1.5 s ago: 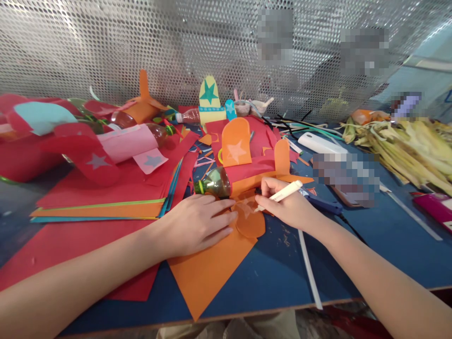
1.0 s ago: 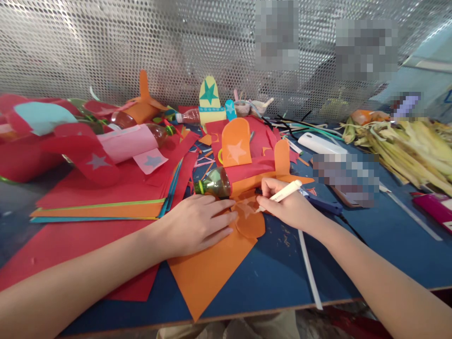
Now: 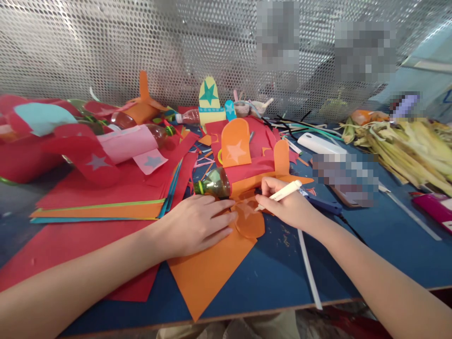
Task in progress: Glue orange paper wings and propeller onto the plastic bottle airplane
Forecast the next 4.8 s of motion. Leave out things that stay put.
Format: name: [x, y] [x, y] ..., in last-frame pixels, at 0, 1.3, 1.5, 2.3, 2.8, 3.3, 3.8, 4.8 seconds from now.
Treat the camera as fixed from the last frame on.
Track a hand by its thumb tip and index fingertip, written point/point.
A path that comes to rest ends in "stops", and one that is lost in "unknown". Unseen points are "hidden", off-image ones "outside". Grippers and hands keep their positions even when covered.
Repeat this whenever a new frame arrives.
orange paper and green bottle airplane: [242, 183] [239, 178] [239, 177] [237, 172] [237, 170] [234, 168] [236, 165] [234, 159]
white marker pen: [282, 194] [332, 173] [326, 173] [323, 174] [354, 176] [333, 172] [321, 167] [312, 172]
left hand: [231, 228]/[237, 217] [215, 198]/[211, 170] [211, 194]/[211, 167] [203, 181]/[203, 163] [202, 180]/[206, 162] [198, 171]/[202, 158] [266, 185]/[270, 193] [267, 181]/[253, 180]
right hand: [257, 198]/[270, 201] [310, 146]/[302, 153] [302, 151]/[297, 154] [296, 154]/[293, 156] [337, 154]/[342, 157] [324, 152]/[307, 167] [310, 149]/[300, 167] [303, 148]/[289, 169]

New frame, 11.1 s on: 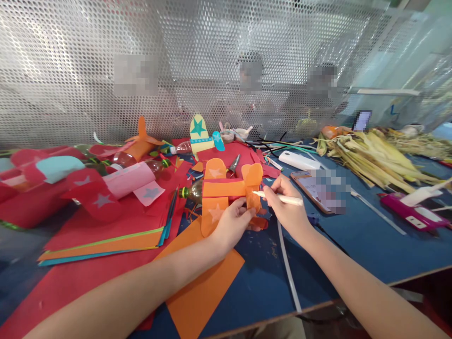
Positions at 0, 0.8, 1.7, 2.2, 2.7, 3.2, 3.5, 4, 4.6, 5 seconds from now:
white marker pen: [279, 198] [279, 198] [331, 226] [330, 223] [291, 202] [280, 203] stops
right hand: [265, 188]/[274, 197] [265, 188]/[274, 197] [311, 224]/[308, 217] [321, 221]/[310, 219] [275, 198]/[272, 194] [268, 195]/[274, 202] stops

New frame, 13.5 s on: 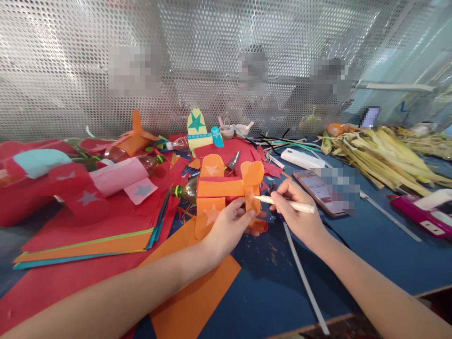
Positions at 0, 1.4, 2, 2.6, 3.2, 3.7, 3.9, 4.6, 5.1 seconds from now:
white marker pen: [285, 203] [295, 201] [284, 207] [284, 208] [284, 208] [284, 207] [283, 208] [287, 204] [286, 204]
right hand: [270, 194]/[280, 203] [283, 184]/[282, 196] [266, 198]/[274, 205] [265, 199]/[275, 206] [266, 199]/[275, 206] [266, 200]/[275, 206] [265, 200]/[275, 206] [270, 194]/[276, 202] [270, 195]/[276, 201]

